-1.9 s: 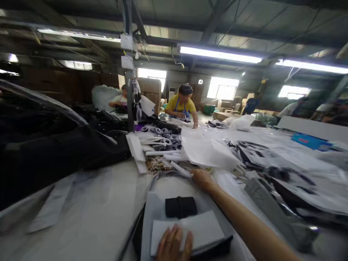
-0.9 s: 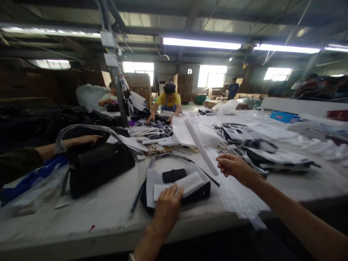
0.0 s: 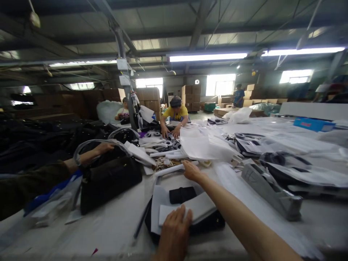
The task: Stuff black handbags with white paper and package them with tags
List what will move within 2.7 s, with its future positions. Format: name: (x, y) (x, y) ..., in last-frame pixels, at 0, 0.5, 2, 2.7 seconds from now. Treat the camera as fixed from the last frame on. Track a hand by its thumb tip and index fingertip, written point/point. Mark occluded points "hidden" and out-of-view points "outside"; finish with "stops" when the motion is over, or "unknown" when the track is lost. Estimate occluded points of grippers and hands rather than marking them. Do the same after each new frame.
left hand: (182, 225)/(191, 211) (184, 225)/(191, 213) (182, 232)/(192, 213) (185, 226)/(191, 209)
right hand: (187, 172)/(181, 163) (178, 171)/(176, 167) (199, 232)/(198, 240) (199, 228)/(193, 210)

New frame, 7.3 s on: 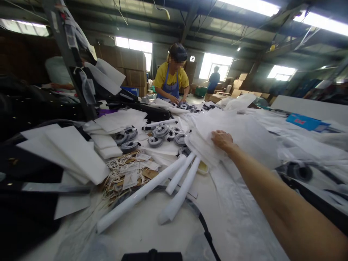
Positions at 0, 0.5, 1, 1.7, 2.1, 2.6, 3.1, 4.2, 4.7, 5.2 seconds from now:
black handbag wrapped in white foam: (153, 257) (153, 257) (153, 257) (153, 257) (153, 257) outside outside outside outside outside
white foam tube: (142, 192) (142, 183) (144, 160) stops
stack of white foam sheets: (228, 138) (219, 142) stops
translucent white wrapping strip: hidden hidden hidden hidden hidden outside outside hidden (193, 242) (180, 220)
right hand: (213, 138)/(211, 133) (176, 183)/(158, 172) (161, 171)/(155, 142) outside outside outside outside unknown

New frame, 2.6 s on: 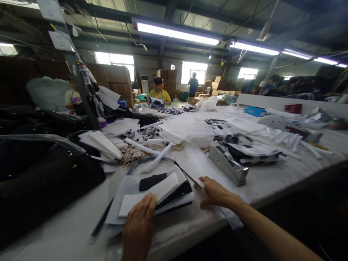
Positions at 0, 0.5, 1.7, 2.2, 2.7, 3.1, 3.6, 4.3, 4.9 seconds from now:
translucent white wrapping strip: (217, 196) (212, 194) (169, 251) (168, 164) (165, 167) (164, 168) (161, 168) (160, 185) (166, 185)
left hand: (146, 213)/(156, 198) (140, 212)/(150, 192) (145, 214)/(153, 200) (154, 221)/(162, 205) (155, 218)/(162, 204) (155, 219)/(162, 205) (156, 219)/(162, 205) (157, 213)/(164, 198) (161, 215)/(169, 202)
right hand: (201, 206)/(198, 192) (192, 190)/(190, 195) (178, 249)/(170, 230) (167, 167)/(165, 169) (167, 170)/(165, 168) (170, 173)/(160, 169) (161, 170)/(161, 168) (163, 224)/(169, 229) (169, 188)/(168, 178)

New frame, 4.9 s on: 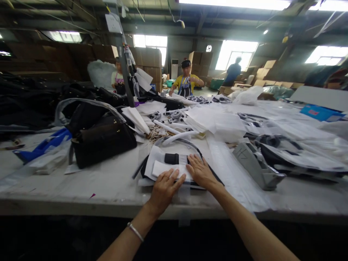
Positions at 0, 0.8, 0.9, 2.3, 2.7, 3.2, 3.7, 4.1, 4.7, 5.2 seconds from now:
translucent white wrapping strip: (184, 163) (185, 166) (189, 167) (190, 175) (190, 174) (190, 176) (189, 166) (189, 165) (191, 167) (191, 169)
translucent white wrapping strip: hidden hidden hidden (178, 219) (219, 228) (211, 237) hidden hidden hidden hidden
left hand: (178, 183)/(186, 176) (173, 181)/(180, 171) (172, 181)/(180, 170) (176, 181)/(188, 173) (174, 181)/(188, 175) (174, 182)/(188, 175) (179, 183)/(187, 176) (179, 183)/(186, 176) (181, 186)/(189, 178) (180, 185)/(189, 178)
right hand: (187, 166)/(186, 159) (195, 167)/(190, 167) (199, 157)/(196, 160) (184, 204)/(173, 201) (215, 225)/(205, 219) (191, 176)/(190, 177) (193, 185)/(192, 183) (190, 180)/(187, 179) (207, 201)/(201, 198) (199, 210)/(189, 209)

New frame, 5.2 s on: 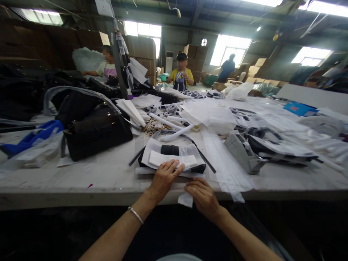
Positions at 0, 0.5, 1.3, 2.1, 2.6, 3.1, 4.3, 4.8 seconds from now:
left hand: (176, 172)/(184, 165) (177, 174)/(184, 167) (184, 181)/(186, 167) (179, 175)/(186, 164) (180, 175)/(186, 164) (183, 178)/(186, 164) unknown
right hand: (193, 192)/(184, 192) (189, 162)/(187, 164) (183, 158)/(185, 156) (260, 144)/(262, 151) (269, 150)/(270, 156) (242, 154)/(244, 160) unknown

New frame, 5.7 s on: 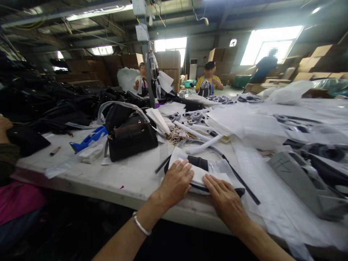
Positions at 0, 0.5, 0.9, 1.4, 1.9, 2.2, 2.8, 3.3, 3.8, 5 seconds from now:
black handbag wrapped in white foam: (198, 173) (203, 174) (201, 174) (201, 174) (201, 174) (201, 174) (201, 174) (203, 173) (204, 168) (190, 158)
translucent white wrapping strip: (216, 170) (220, 170) (218, 173) (218, 173) (218, 173) (218, 173) (218, 173) (221, 174) (225, 169) (199, 155)
left hand: (192, 183)/(196, 173) (182, 181)/(186, 174) (175, 166)/(175, 159) (172, 167)/(178, 162) (169, 170)/(177, 168) (177, 183)/(185, 178) (179, 188)/(187, 182) (180, 182)/(188, 176) (186, 183)/(197, 175) (170, 175)/(168, 165)
right hand: (213, 192)/(202, 178) (197, 185)/(193, 173) (191, 184)/(186, 172) (189, 184)/(186, 169) (186, 174)/(184, 171) (187, 177)/(183, 175) (191, 189)/(185, 176) (187, 192)/(186, 172) (195, 180)/(193, 174) (217, 204)/(215, 207)

